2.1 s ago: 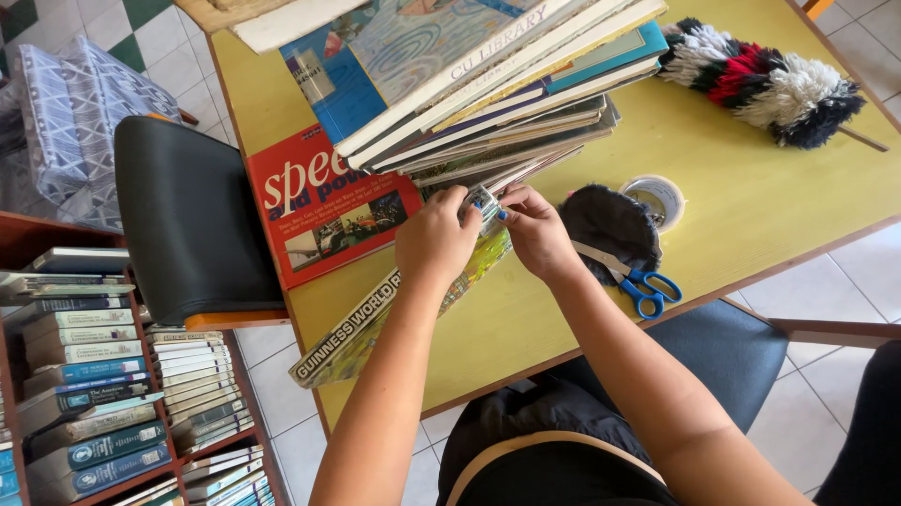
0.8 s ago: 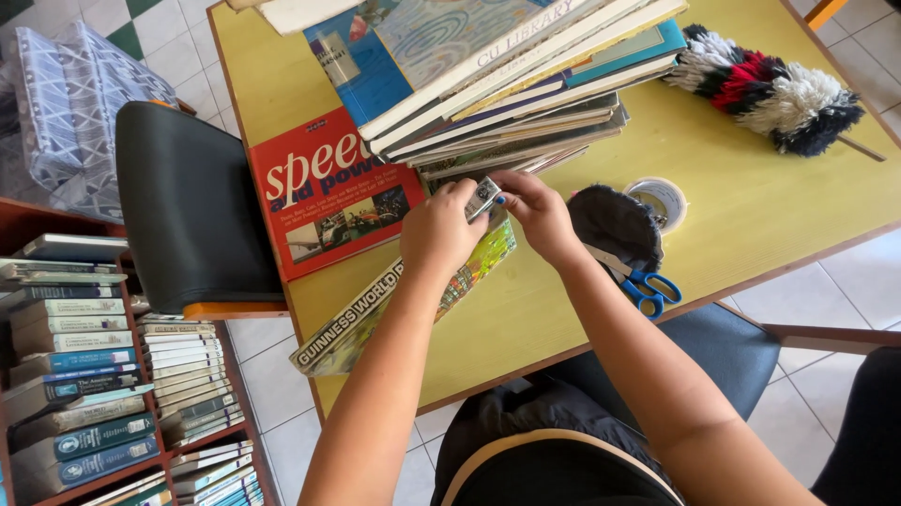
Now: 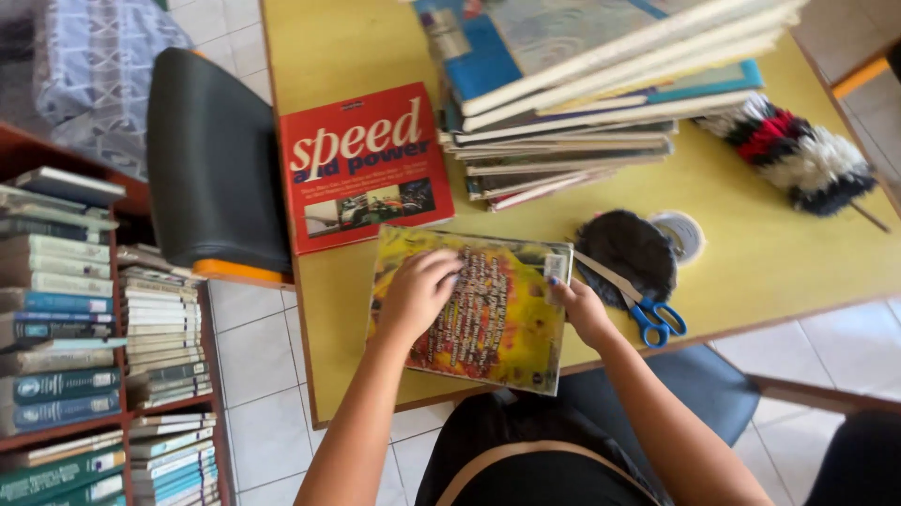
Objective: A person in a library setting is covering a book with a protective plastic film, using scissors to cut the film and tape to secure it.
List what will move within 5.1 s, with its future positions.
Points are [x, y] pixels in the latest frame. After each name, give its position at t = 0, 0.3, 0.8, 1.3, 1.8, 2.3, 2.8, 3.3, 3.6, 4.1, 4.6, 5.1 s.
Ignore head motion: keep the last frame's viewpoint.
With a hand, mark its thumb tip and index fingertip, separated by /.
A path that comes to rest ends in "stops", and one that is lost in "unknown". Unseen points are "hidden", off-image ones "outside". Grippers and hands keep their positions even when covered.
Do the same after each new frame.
blue-handled scissors: [635, 299] [635, 299] [631, 302] [728, 296] [494, 430] [451, 445] [469, 427] [646, 281] stops
piece of clear tape: hidden hidden hidden hidden [381, 463] [386, 467] [403, 427] [424, 380] [545, 354] [538, 341] [575, 324] [605, 275]
left hand: [451, 277]/[460, 264] [322, 437]/[328, 430] [380, 444]/[377, 441] [385, 468]/[373, 469] [378, 476]/[376, 473] [377, 479]/[375, 476] outside/[368, 504] [421, 380]/[416, 378] [527, 356]/[518, 348] [530, 345]/[522, 335] [530, 381]/[534, 328] [500, 397]/[516, 377]
right hand: [550, 278]/[552, 292] [601, 296]/[575, 282] [664, 326]/[669, 318] [742, 341]/[726, 326] [521, 431]/[526, 434] [474, 450]/[480, 445] [508, 411]/[492, 418] [653, 321]/[667, 297] [566, 353]/[562, 327] [544, 340]/[541, 326] [575, 318]/[574, 315] [607, 282]/[608, 276]

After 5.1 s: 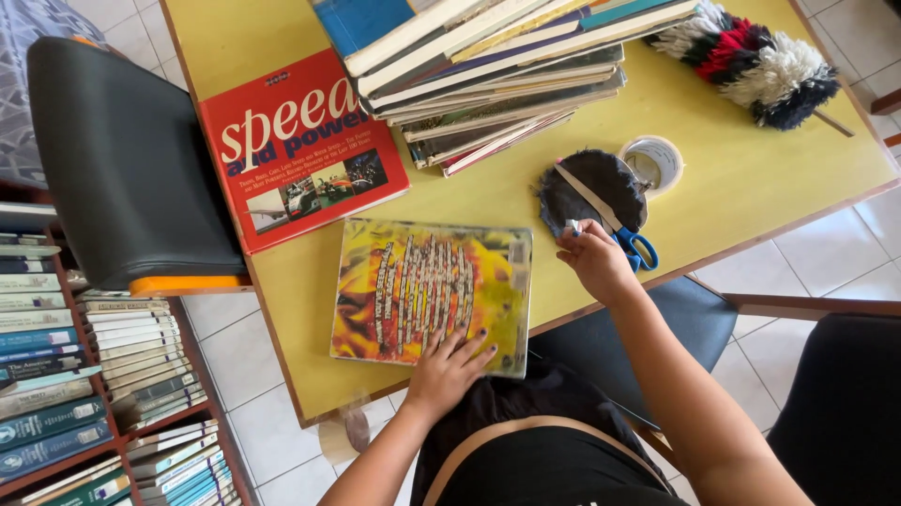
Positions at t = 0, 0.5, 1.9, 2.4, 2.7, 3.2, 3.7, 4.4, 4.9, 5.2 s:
Guinness World Records 2011 book: [432, 297] [404, 314] stops
piece of clear tape: [570, 232] [555, 291] [506, 291] [506, 294] [507, 293] [510, 290] [511, 291] [511, 294] hidden hidden
left hand: [484, 370]/[495, 349] [433, 392]/[445, 379] [502, 303]/[498, 301] [503, 303]/[500, 303] [505, 302]/[500, 303] [506, 316]/[506, 299] [508, 310]/[515, 303] [509, 318]/[514, 302] [508, 316]/[514, 311] [505, 326]/[506, 314]
right hand: [573, 238]/[573, 232] [567, 299]/[555, 293] [515, 289]/[499, 274] [514, 292]/[504, 278] [514, 292]/[506, 278] [518, 281]/[506, 275] [515, 287]/[508, 271] [520, 296]/[517, 290] [520, 313]/[511, 284] [518, 321]/[509, 296]

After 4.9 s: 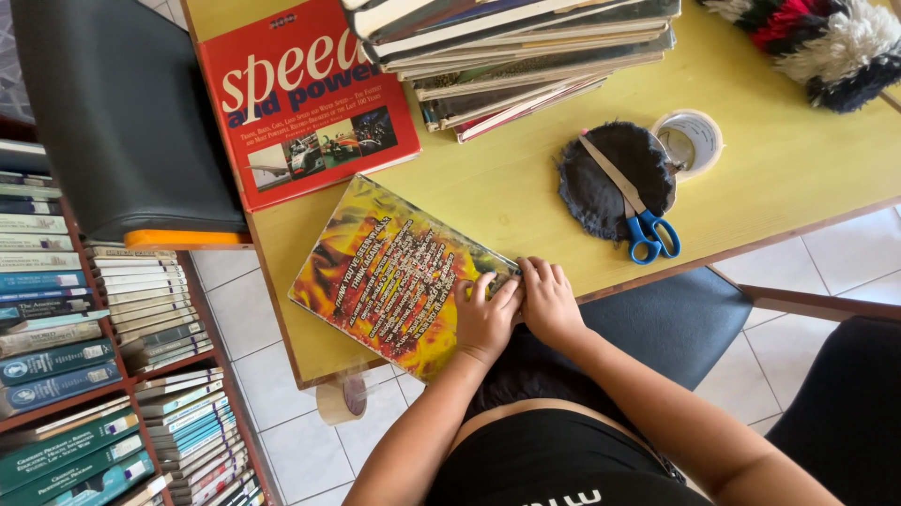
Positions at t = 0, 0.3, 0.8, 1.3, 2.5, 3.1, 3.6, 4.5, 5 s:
Guinness World Records 2011 book: [404, 280] [402, 281] [413, 296] [401, 288] [374, 318] [350, 281] [439, 282] [467, 356] [435, 299]
black, white and red duster: [805, 35] [805, 35] [805, 35] [805, 35] [805, 35] [814, 27] [777, 118] [699, 311] [595, 307]
left hand: [515, 295]/[521, 291] [510, 305]/[512, 292] [513, 345]/[533, 331] [512, 361]/[525, 351] [341, 336]/[353, 342] [346, 352]/[294, 321] [398, 363]/[356, 323] [403, 414]/[396, 385] [402, 365]/[375, 335]
right hand: [527, 292]/[520, 262] [524, 299]/[517, 273] [539, 347]/[524, 341] [501, 354]/[503, 321] [645, 214]/[662, 199] [872, 114]/[877, 79] unknown

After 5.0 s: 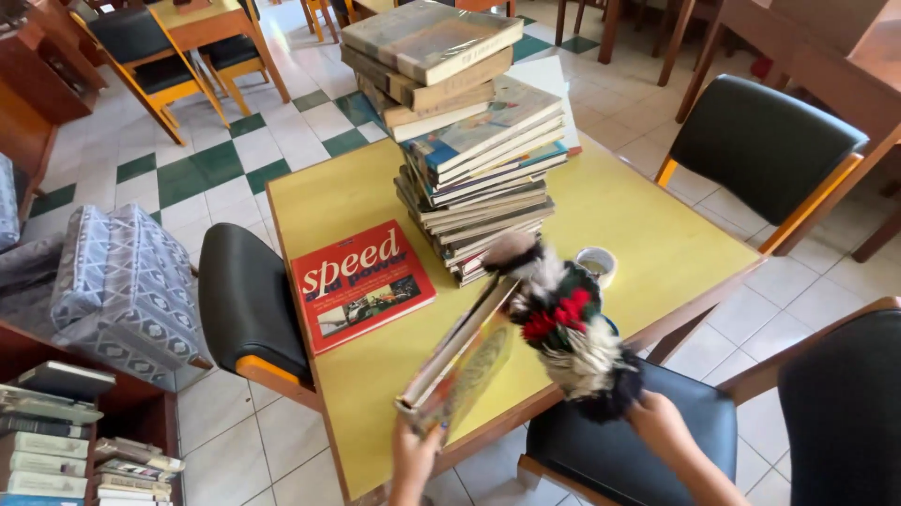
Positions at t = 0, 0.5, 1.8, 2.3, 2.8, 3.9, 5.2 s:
Guinness World Records 2011 book: [462, 358] [476, 351] [448, 389] [440, 372] [429, 395] [434, 399] [449, 367]
black, white and red duster: [566, 326] [579, 333] [552, 286] [414, 465] [439, 416] [539, 341] [523, 327]
left hand: [444, 424]/[420, 397] [459, 346]/[459, 309] [411, 418]/[394, 418] [413, 475]/[362, 456] [416, 488]/[374, 463] [396, 486]/[380, 454] [416, 436]/[406, 424]
right hand: [628, 401]/[638, 422] [616, 380]/[625, 396] [599, 347]/[613, 358] [548, 428]/[547, 426] [583, 427]/[586, 427] [601, 373]/[607, 379] [583, 378]/[595, 395]

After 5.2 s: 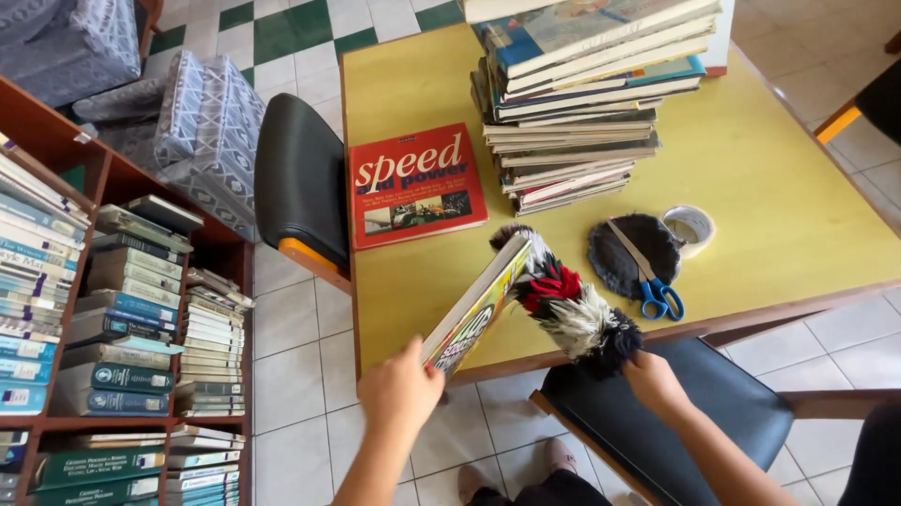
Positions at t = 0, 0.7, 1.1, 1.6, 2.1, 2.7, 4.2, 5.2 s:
Guinness World Records 2011 book: [474, 312] [474, 326] [484, 336] [518, 374] [491, 400] [474, 412] stops
black, white and red duster: [566, 299] [598, 286] [617, 349] [572, 337] [503, 359] [462, 384] [449, 408] [526, 479]
left hand: [423, 371]/[416, 356] [483, 309]/[465, 306] [508, 321]/[486, 320] [539, 382]/[533, 366] [491, 401]/[507, 397] [486, 455]/[476, 451] [447, 454]/[453, 455] [437, 473]/[451, 474]
right hand: [623, 357]/[630, 377] [647, 373]/[653, 390] [683, 399]/[691, 416] [688, 395]/[693, 401] [591, 411]/[602, 417] [561, 421]/[567, 424] [554, 416]/[559, 421] [627, 472]/[634, 475]

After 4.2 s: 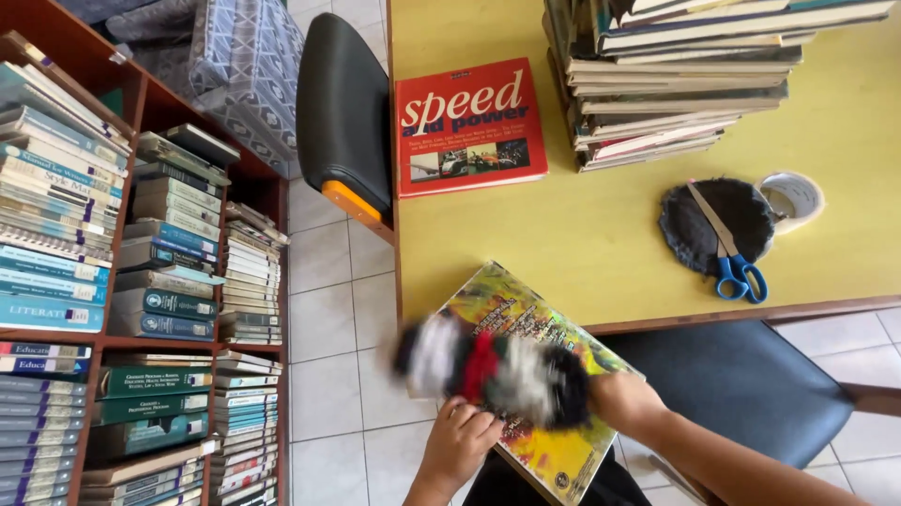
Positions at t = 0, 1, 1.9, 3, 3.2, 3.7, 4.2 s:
Guinness World Records 2011 book: [524, 377] [518, 379] [520, 376] [508, 308] [506, 328] [497, 329] [517, 324]
black, white and red duster: [490, 370] [561, 445] [651, 361] [564, 283] [472, 337] hidden hidden
left hand: [493, 422]/[499, 424] [479, 436]/[497, 443] [515, 439]/[518, 432] [462, 331]/[454, 322] [452, 354]/[445, 352] [456, 348]/[441, 352] [470, 340]/[448, 343]
right hand: [603, 390]/[607, 396] [672, 452]/[678, 456] [744, 445]/[754, 457] [595, 375]/[586, 375] [571, 383]/[581, 389] unknown

